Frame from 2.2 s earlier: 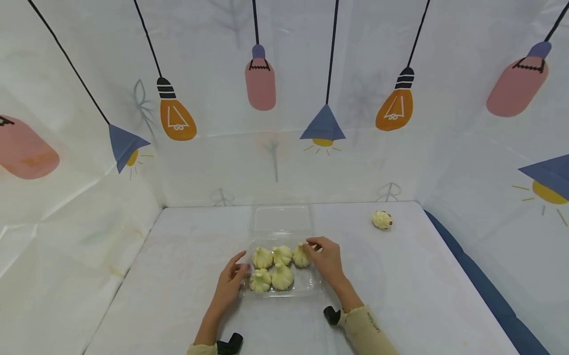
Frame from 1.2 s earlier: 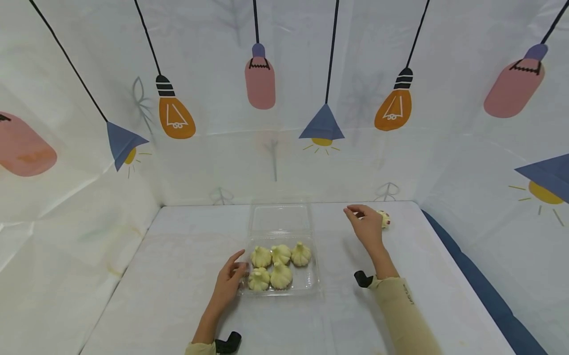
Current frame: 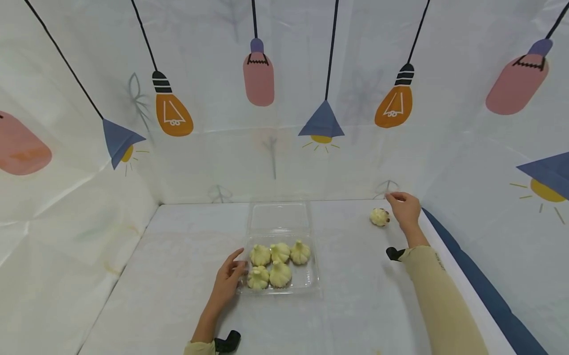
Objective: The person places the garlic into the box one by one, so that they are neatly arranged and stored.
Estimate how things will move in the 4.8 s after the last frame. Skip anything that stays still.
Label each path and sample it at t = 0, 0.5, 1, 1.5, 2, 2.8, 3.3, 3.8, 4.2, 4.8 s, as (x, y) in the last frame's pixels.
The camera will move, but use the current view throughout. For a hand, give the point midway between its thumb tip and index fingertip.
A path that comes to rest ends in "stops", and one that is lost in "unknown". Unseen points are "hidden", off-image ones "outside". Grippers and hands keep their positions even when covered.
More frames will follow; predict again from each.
white garlic bulb: (380, 217) (380, 217) (380, 217) (376, 217) (371, 219) (366, 221) (366, 219) (364, 219) (360, 219) (347, 223)
right hand: (393, 195) (394, 204) (394, 210) (388, 212) (378, 218) (379, 211) (374, 211) (373, 211) (370, 212) (355, 215)

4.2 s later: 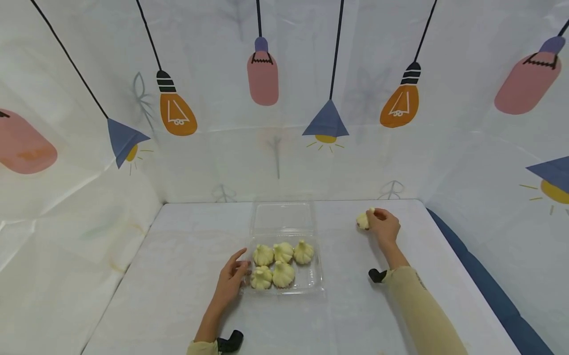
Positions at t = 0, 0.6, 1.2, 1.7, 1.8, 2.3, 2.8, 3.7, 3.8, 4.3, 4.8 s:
white garlic bulb: (365, 220) (351, 224) (337, 233) (330, 240) (328, 241) (320, 248) (315, 256) (307, 267) (307, 267) (306, 271) (305, 273)
right hand: (374, 212) (359, 215) (343, 224) (335, 231) (333, 233) (325, 240) (318, 249) (311, 260) (310, 261) (309, 264) (308, 266)

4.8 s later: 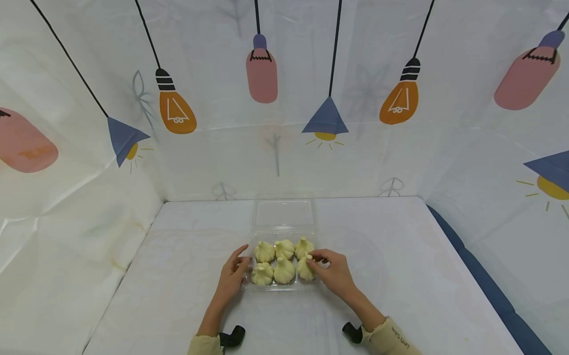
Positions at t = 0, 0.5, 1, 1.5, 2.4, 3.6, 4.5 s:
left hand: (247, 254) (247, 255) (247, 254) (247, 255) (240, 243) (245, 213) (250, 214)
right hand: (308, 263) (308, 264) (308, 264) (307, 265) (319, 237) (320, 208) (319, 213)

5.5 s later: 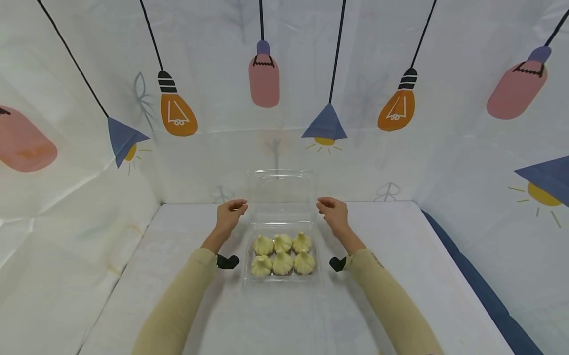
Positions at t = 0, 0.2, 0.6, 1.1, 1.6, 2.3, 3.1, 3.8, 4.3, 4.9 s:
left hand: (246, 204) (245, 206) (244, 211) (242, 220) (239, 228) (242, 248) (242, 266) stops
right hand: (319, 202) (320, 203) (326, 205) (326, 217) (324, 229) (323, 253) (321, 270) stops

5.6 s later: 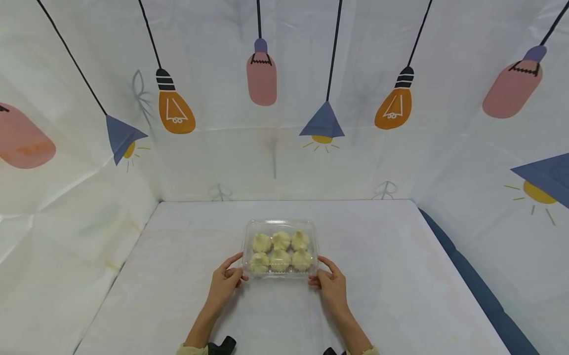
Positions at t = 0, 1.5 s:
left hand: (241, 265) (222, 254)
right hand: (320, 268) (348, 242)

